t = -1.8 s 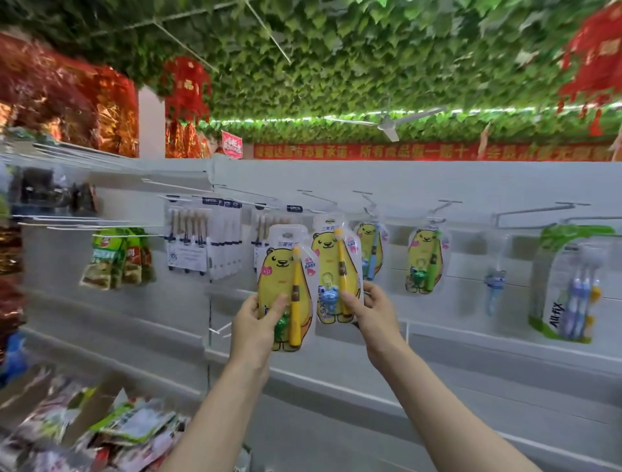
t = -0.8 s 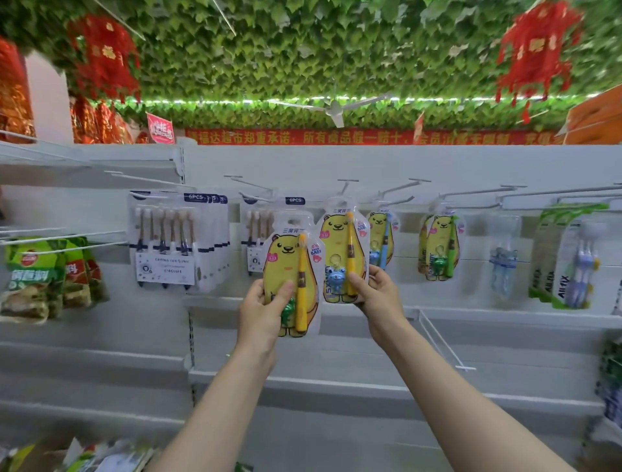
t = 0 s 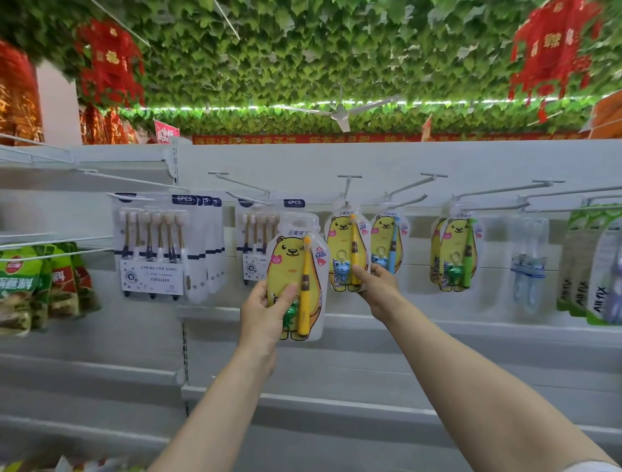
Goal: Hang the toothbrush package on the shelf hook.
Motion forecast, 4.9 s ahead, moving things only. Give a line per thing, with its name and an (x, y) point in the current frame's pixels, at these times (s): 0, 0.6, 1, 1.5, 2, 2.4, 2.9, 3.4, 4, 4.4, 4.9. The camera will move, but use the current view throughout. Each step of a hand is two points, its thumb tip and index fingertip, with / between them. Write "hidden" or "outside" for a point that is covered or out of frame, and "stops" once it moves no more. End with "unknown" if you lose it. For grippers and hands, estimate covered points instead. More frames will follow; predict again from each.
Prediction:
bear toothbrush pack, yellow brush with blue toy: (348, 249) (350, 223) hidden hidden hidden hidden hidden hidden hidden hidden hidden
bear toothbrush pack, yellow brush with green toy: (296, 279) (331, 288) (343, 266) (342, 259) (342, 250) (343, 249) (344, 249) (347, 249) (347, 249) (347, 249) hidden
left hand: (297, 284)/(290, 277) (329, 294)/(324, 288) (341, 273)/(336, 265) (344, 262)/(339, 258) (344, 253)/(339, 251) (344, 250)/(340, 250) (343, 254)/(338, 258) (360, 266)/(326, 255) (538, 408)/(473, 324) outside outside
right hand: (351, 267)/(354, 266) (351, 248)/(352, 251) (364, 226)/(366, 228) (362, 220)/(363, 222) (358, 225)/(360, 225) (357, 223)/(359, 224) (360, 226)/(363, 227) (397, 255)/(404, 239) outside/(620, 320) outside unknown

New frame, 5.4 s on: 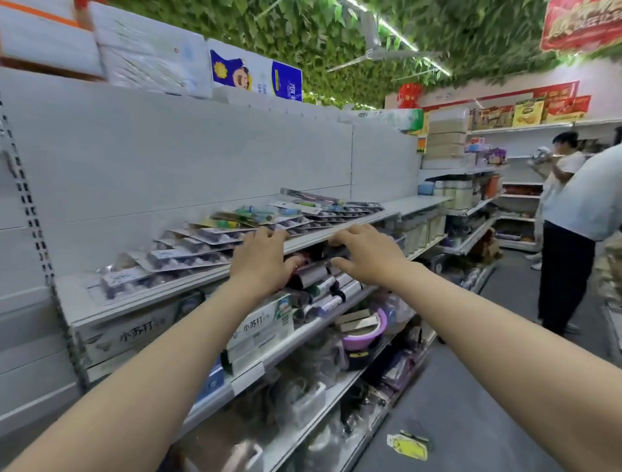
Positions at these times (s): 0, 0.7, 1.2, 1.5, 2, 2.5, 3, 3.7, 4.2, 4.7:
white six-piece toothbrush pack: hidden (344, 213) (344, 213) (344, 213) (344, 214) (358, 202) (367, 175) (371, 174) (373, 174) (385, 163)
white six-piece toothbrush pack: hidden hidden hidden hidden (368, 214) (374, 213) (377, 208) (382, 211) (386, 211) (392, 204)
left hand: (301, 256)/(286, 235) (364, 207)/(352, 197) (366, 198)/(355, 192) (363, 199)/(349, 197) (359, 201)/(348, 202) (368, 200)/(355, 205) (388, 208)/(373, 210) (391, 207)/(368, 206) (396, 208)/(370, 207) (398, 208)/(377, 192)
right hand: (332, 257)/(330, 237) (380, 207)/(377, 197) (383, 194)/(378, 188) (373, 196)/(372, 192) (367, 201)/(367, 201) (379, 188)/(381, 190) (390, 175)/(393, 171) (395, 174)/(397, 170) (398, 175)/(401, 171) (410, 167)/(412, 164)

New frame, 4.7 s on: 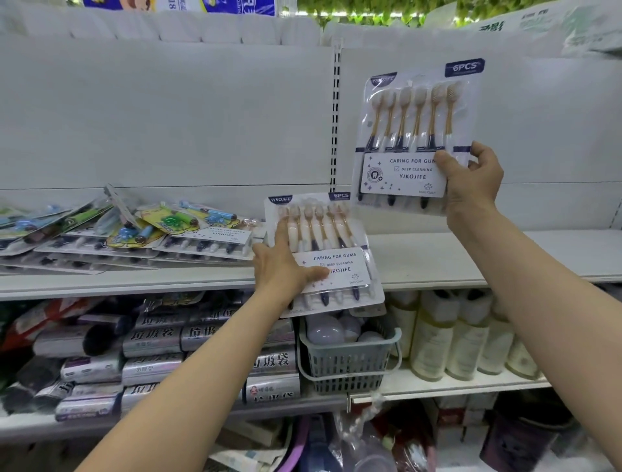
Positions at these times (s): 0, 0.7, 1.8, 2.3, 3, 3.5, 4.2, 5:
white six-piece toothbrush pack: (417, 138) (323, 66) outside outside outside outside outside outside
white six-piece toothbrush pack: (324, 253) (174, 234) outside hidden hidden hidden hidden outside
left hand: (332, 270)/(284, 215) (154, 269)/(149, 266) unknown
right hand: (437, 153)/(460, 144) (338, 90)/(360, 78) outside outside unknown

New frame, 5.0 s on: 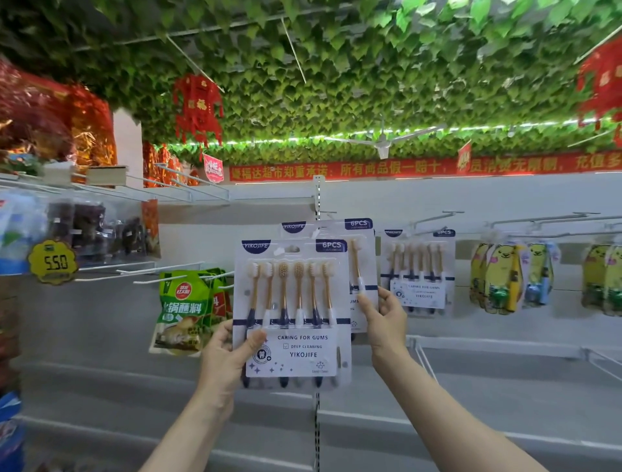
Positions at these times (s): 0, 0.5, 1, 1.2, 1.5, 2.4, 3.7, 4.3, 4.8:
white six-piece toothbrush pack: (335, 268) (336, 270) (340, 273) (336, 237) hidden hidden hidden hidden hidden
white six-piece toothbrush pack: (293, 313) (292, 316) (302, 317) (312, 312) (328, 299) (334, 282) (329, 278) (329, 278) hidden
left hand: (271, 336)/(254, 322) (265, 338)/(254, 323) (274, 339)/(265, 325) (285, 333)/(276, 320) (303, 319)/(292, 307) (304, 301)/(295, 294) (312, 314)/(292, 287) (488, 385)/(454, 333) outside
right hand: (358, 294)/(371, 288) (356, 297)/(367, 292) (374, 289)/(383, 290) (378, 260)/(378, 262) (365, 247)/(381, 241) (363, 240)/(376, 237) (392, 261)/(406, 239) (609, 404)/(611, 354) outside

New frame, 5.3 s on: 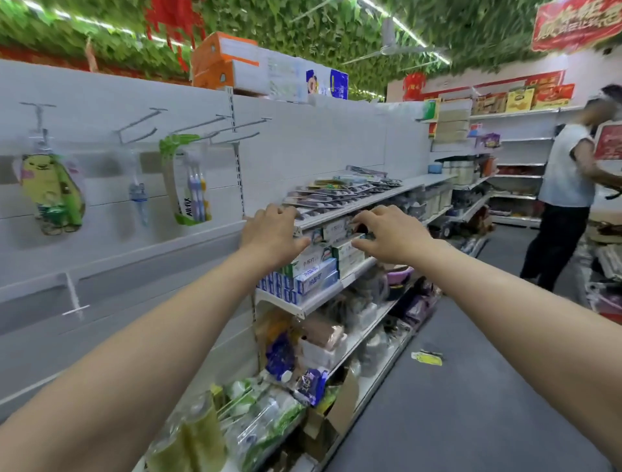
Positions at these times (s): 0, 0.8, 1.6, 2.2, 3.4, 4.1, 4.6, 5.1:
bear toothbrush pack, green brush: hidden hidden hidden (389, 173) (374, 177) (373, 176) (376, 172) (379, 160)
bear toothbrush pack, blue brush: hidden hidden hidden (392, 171) (370, 177) (371, 174) (379, 170) (390, 160)
left hand: (312, 238)/(297, 213) (399, 189)/(390, 179) (411, 168)/(402, 160) (392, 170)/(382, 165) (382, 175)/(363, 175) (381, 174)/(362, 171) (381, 168)/(365, 161) (381, 163)/(377, 162)
right hand: (349, 239)/(354, 218) (418, 191)/(418, 180) (423, 169)/(420, 162) (401, 167)/(396, 161) (374, 174)/(368, 172) (376, 178)/(369, 168) (380, 169)/(379, 164) (390, 161)/(390, 158)

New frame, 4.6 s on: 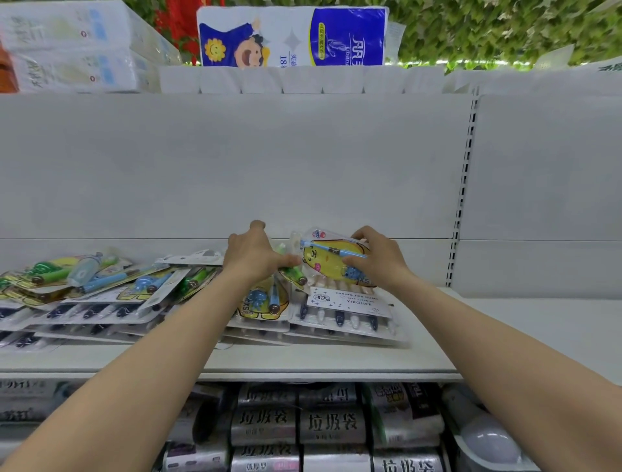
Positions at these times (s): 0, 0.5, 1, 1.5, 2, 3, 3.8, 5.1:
bear toothbrush pack, green brush: (286, 268) (292, 233) (271, 226) (83, 253) outside outside outside outside
bear toothbrush pack, blue brush: (333, 259) (368, 236) (354, 219) (215, 224) outside outside outside outside
left hand: (304, 258)/(262, 227) (296, 241)/(285, 237) (272, 249)/(256, 241) (82, 294)/(66, 278) outside outside outside outside
right hand: (344, 256)/(352, 241) (380, 240)/(392, 229) (369, 227)/(383, 220) (226, 248)/(250, 242) outside outside outside outside

